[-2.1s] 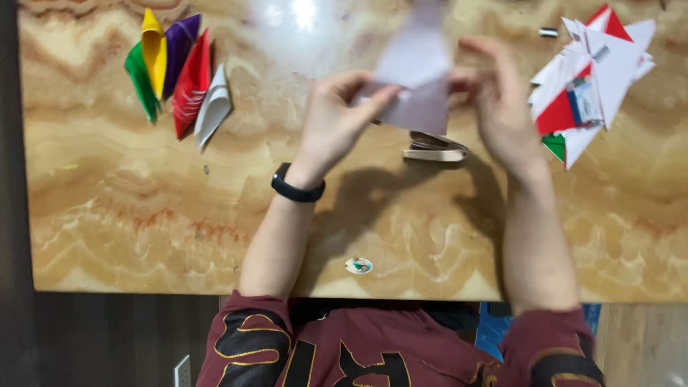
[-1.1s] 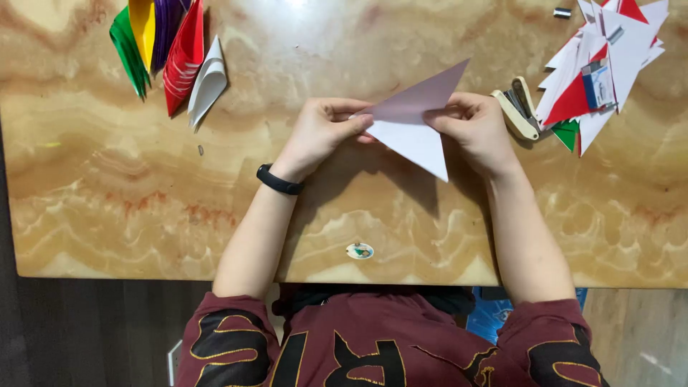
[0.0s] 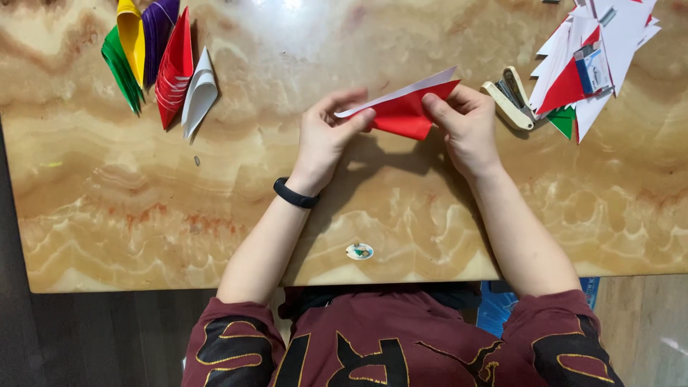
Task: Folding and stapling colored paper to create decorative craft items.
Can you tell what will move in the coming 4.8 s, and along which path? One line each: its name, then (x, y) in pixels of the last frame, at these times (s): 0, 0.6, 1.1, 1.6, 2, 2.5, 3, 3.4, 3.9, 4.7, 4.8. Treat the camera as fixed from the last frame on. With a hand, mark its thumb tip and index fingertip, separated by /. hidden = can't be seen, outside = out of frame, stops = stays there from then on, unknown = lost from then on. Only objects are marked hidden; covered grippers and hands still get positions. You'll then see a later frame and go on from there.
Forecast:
red paper triangle with white back: (406, 108) (408, 112) (408, 112) (407, 109) (417, 106) (411, 108) (398, 93) (405, 100) (396, 108) stops
left hand: (371, 114)/(362, 92) (375, 116)/(369, 105) (370, 119)/(372, 115) (369, 113)/(367, 107) (351, 103)/(354, 101) (364, 108)/(366, 110) (351, 98)/(355, 107) (389, 139)/(381, 113) (401, 157)/(394, 115) (406, 162)/(379, 114) (403, 161)/(359, 112)
right hand: (424, 98)/(426, 100) (431, 89)/(432, 104) (437, 93)/(433, 105) (404, 120)/(412, 120) (413, 114)/(419, 111) (403, 123)/(409, 115) (407, 118)/(415, 125) (411, 127)/(415, 134) (409, 124)/(403, 101) (414, 162)/(401, 125) (413, 162)/(401, 125)

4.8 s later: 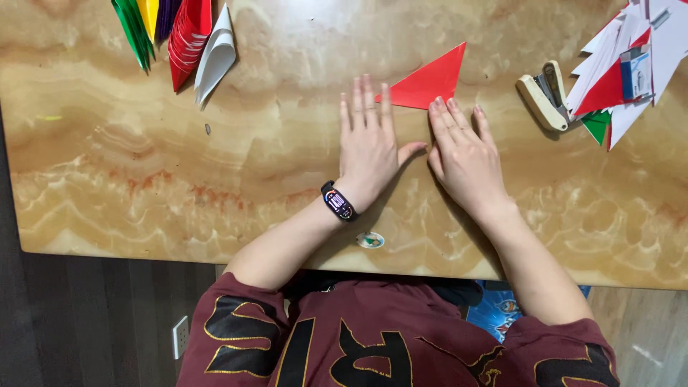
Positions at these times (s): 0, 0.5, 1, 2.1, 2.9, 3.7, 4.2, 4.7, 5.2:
red paper triangle with white back: (430, 85) (441, 81) (404, 69) (413, 105) (418, 120) (419, 119) stops
left hand: (426, 143)/(385, 84) (417, 116)/(416, 95) (372, 85)/(397, 76) (379, 82)/(365, 58) (398, 114)/(394, 110) (395, 113)/(392, 112) (396, 113)/(393, 111) (406, 122)/(402, 113) (409, 161)/(400, 114)
right hand: (437, 144)/(431, 103) (445, 110)/(444, 105) (412, 98)/(410, 83) (413, 115)/(414, 110) (434, 118)/(433, 112) (437, 116)/(439, 109) (421, 157)/(423, 122) stops

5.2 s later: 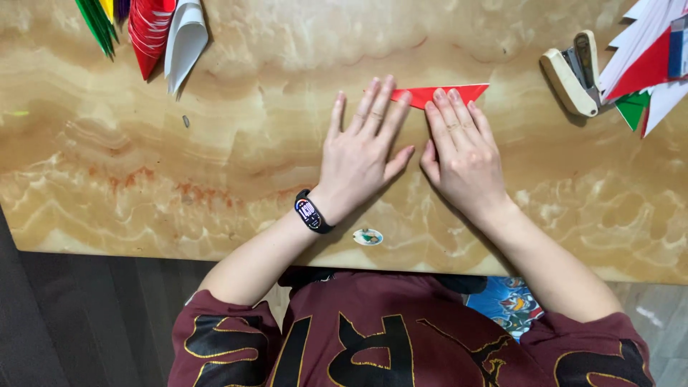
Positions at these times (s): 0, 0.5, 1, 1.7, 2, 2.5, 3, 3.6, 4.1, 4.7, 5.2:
red paper triangle with white back: (432, 97) (434, 97) (443, 95) (424, 61) (414, 78) (426, 85) (426, 88) (419, 92) (425, 71) (445, 62) (430, 37)
left hand: (413, 143)/(404, 90) (421, 146)/(425, 98) (355, 85)/(354, 47) (394, 40)/(421, 24) (406, 52)/(418, 47) (426, 77)/(431, 74) (424, 77)/(431, 74) (427, 77)/(432, 73) (431, 82)/(428, 83) (435, 94)/(425, 99) (353, 38)/(405, 52)
right hand: (429, 139)/(427, 101) (433, 140)/(430, 101) (455, 120)/(463, 109) (450, 86)/(445, 90) (447, 68)/(440, 65) (463, 28)/(454, 29) outside (451, 45)/(449, 48) (451, 46)/(453, 55) (503, 12)/(511, 16) (549, 12)/(557, 11)

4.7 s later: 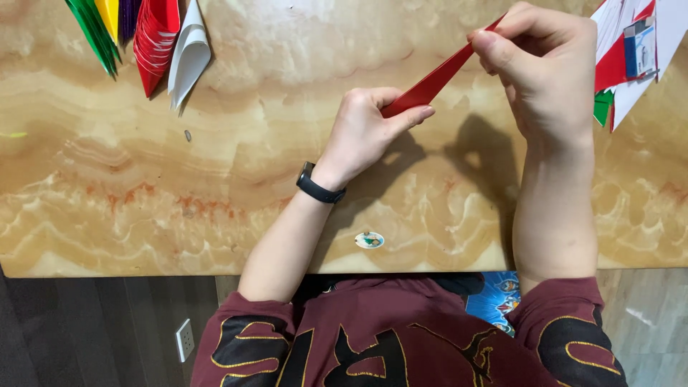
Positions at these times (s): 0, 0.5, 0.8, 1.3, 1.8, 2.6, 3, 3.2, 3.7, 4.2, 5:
red paper triangle with white back: (432, 84) (418, 62) (407, 73) (417, 73) (414, 81) (400, 64) (390, 80) (383, 73) (400, 81) (428, 83) (441, 35)
left hand: (425, 112)/(416, 117) (351, 64)/(395, 76) (366, 61)/(415, 73) (398, 89)/(415, 89) (389, 94)/(401, 64) (388, 63)/(389, 45) (384, 56)/(379, 36) (381, 50)/(373, 29) (386, 49)/(394, 40) (408, 78)/(410, 71) (423, 80)/(421, 70)
right hand: (481, 40)/(488, 43) (520, 39)/(527, 38) (513, 43)/(524, 44) (515, 30)/(510, 34) (422, 81)/(414, 51) (419, 54)/(431, 41) (407, 76)/(404, 69) (398, 81)/(393, 74) (408, 72)/(406, 64) (443, 84)/(434, 78) (448, 62)/(433, 53)

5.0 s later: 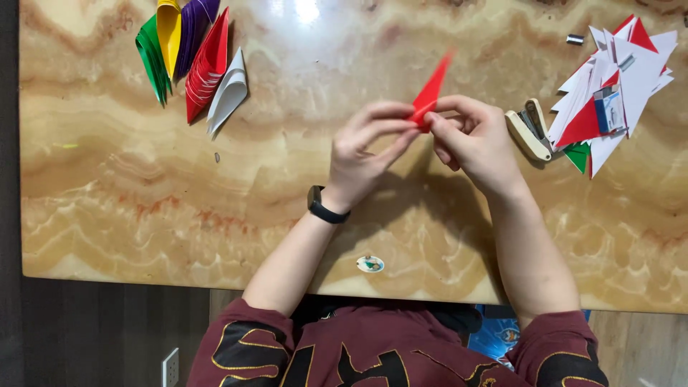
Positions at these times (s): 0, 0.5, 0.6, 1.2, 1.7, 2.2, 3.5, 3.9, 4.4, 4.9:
red paper triangle with white back: (429, 97) (447, 98) (447, 99) (449, 95) (448, 100) (450, 98) (439, 105) (444, 105) (440, 106) (432, 104)
left hand: (415, 128)/(413, 121) (411, 129)/(408, 108) (413, 130)/(410, 111) (415, 131)/(413, 112) (416, 134)/(413, 111) (411, 128)/(408, 116) (400, 120)/(400, 114) (404, 125)/(404, 118) (411, 125)/(410, 115) (409, 123)/(406, 114)
right hand: (435, 117)/(424, 110) (435, 133)/(425, 126) (433, 137)/(425, 121) (430, 116)/(424, 126) (429, 117)/(429, 125) (425, 125)/(433, 124) (408, 135)/(424, 157) (411, 137)/(431, 164) (414, 133)/(435, 155) (409, 138)/(437, 154)

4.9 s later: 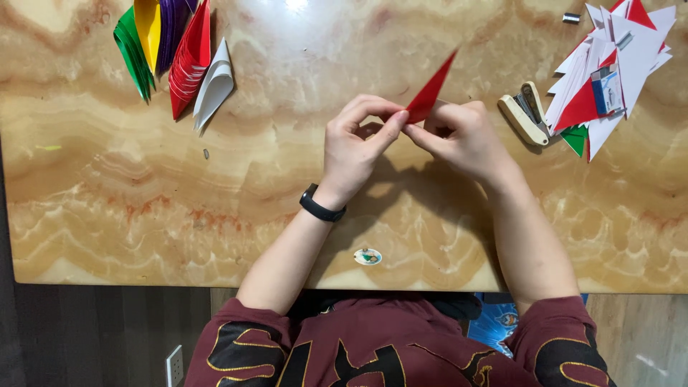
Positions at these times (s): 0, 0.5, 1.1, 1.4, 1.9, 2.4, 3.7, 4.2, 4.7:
red paper triangle with white back: (427, 94) (382, 73) (408, 83) (434, 104) (453, 119) (455, 121) (430, 85) (415, 103) (392, 122)
cream stapler: (525, 116) (525, 115) (464, 118) (452, 137) (447, 142) (449, 142) (480, 105) stops
left hand: (403, 114)/(400, 104) (366, 93)/(374, 89) (388, 107)/(390, 102) (404, 125)/(405, 121) (412, 135)/(415, 128) (420, 151)/(419, 129) (398, 123)/(404, 90) (401, 146)/(410, 89) (325, 75)/(344, 56)
right hand: (404, 129)/(432, 145) (519, 129)/(538, 104) (463, 143)/(458, 102) (448, 157)/(440, 121) (440, 159)/(437, 135) (441, 154)/(437, 133) (421, 152)/(412, 116) (404, 155)/(413, 143) (406, 164)/(419, 156)

